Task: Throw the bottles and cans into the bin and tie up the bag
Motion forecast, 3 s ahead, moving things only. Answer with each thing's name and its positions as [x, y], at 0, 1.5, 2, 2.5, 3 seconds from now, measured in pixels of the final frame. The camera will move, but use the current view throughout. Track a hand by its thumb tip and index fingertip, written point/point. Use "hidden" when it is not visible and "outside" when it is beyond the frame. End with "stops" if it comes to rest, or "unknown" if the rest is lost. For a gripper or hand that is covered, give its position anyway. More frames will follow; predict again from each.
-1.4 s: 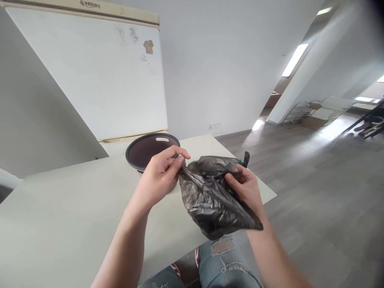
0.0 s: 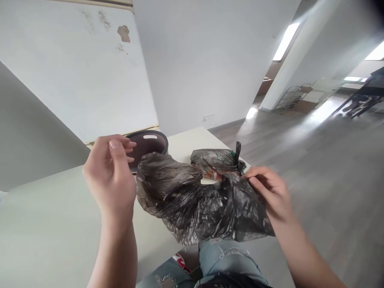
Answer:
empty black bin liner: [195, 204] [216, 236] [214, 220] [180, 225] [173, 266]
left hand: [122, 144]/[137, 145] [176, 250]/[176, 223] [132, 212]/[132, 198] [194, 234]/[189, 236] outside/[138, 264]
right hand: [250, 181]/[248, 183] [252, 170]/[241, 159] [263, 173]/[262, 165] [226, 260]/[191, 206] [192, 200]/[184, 200]

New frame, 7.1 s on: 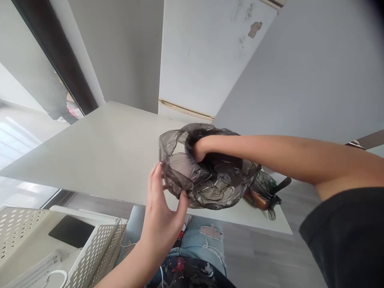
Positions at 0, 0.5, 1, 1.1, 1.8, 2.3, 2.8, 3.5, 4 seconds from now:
empty black bin liner: [207, 168] [208, 147] [208, 153] [209, 153] [207, 155] [202, 150] [203, 142] stops
small mauve waste bin: [207, 172] [207, 172] [207, 172] [207, 172] [207, 172] [201, 160] [202, 153] [198, 152] [198, 152]
left hand: [182, 190]/[165, 160] [199, 154]/[191, 135] [194, 171]/[186, 148] [191, 171]/[184, 149] [174, 160]/[166, 142] [168, 169]/[167, 155] [167, 170]/[168, 166] [168, 170]/[168, 166] [199, 191]/[201, 187]

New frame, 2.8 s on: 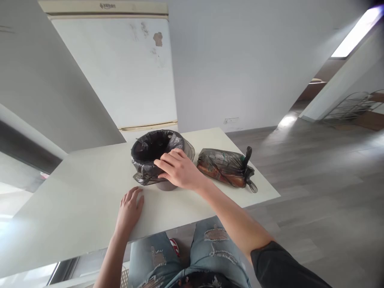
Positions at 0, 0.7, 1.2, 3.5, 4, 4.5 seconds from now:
empty black bin liner: [157, 155] [160, 155] [160, 155] [208, 127] stops
small mauve waste bin: [161, 166] [162, 165] [162, 165] [207, 140] stops
black bag of bottles and cans: [224, 166] [224, 166] [232, 174] hidden [173, 174] [160, 163]
left hand: [141, 197]/[142, 191] [141, 196]/[142, 191] [170, 205]/[172, 200] [197, 154]/[190, 145] [169, 178]/[171, 170] [157, 173]/[154, 165]
right hand: [158, 176]/[155, 165] [251, 170]/[254, 167] [257, 177]/[254, 181] unknown

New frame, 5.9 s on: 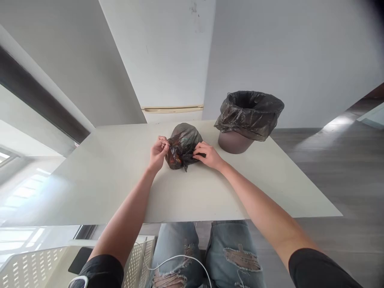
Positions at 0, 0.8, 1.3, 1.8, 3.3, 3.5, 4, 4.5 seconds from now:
left hand: [169, 144]/[169, 147] [163, 142]/[166, 144] [166, 144]/[168, 147] [166, 144]/[168, 147] [168, 144]/[170, 148] [180, 152]/[179, 147] [161, 139]/[162, 143] unknown
right hand: [193, 156]/[193, 155] [197, 150]/[198, 148] [191, 156]/[193, 155] [191, 156]/[193, 157] [191, 156]/[194, 157] [192, 154]/[193, 156] [200, 147]/[207, 153] [203, 151]/[194, 149]

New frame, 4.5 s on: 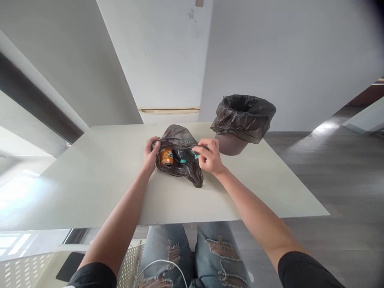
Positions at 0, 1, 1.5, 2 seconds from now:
black bag of bottles and cans: [179, 154] [186, 163] [189, 166] [189, 166]
clear bottle with teal cap: [192, 154] [189, 142] [191, 152] [90, 119]
right hand: [200, 152]/[190, 151] [190, 152]/[187, 147] [199, 158]/[201, 147] [186, 159]/[185, 159]

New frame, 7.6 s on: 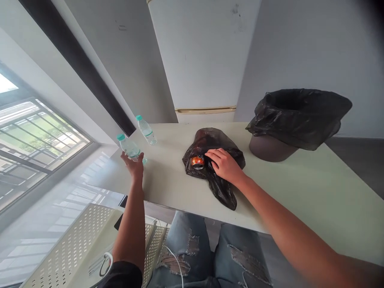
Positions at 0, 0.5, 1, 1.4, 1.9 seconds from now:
orange soda can: [197, 162] [199, 162] [208, 160] [183, 139] [168, 136]
left hand: [142, 153]/[126, 150] [193, 160]/[197, 154] [187, 156]/[189, 148] [192, 149]/[183, 140] [177, 141]/[169, 138]
right hand: [213, 160]/[204, 157] [209, 164]/[197, 158] [207, 166]/[209, 150] [212, 158]/[209, 155] [220, 150]/[216, 145]

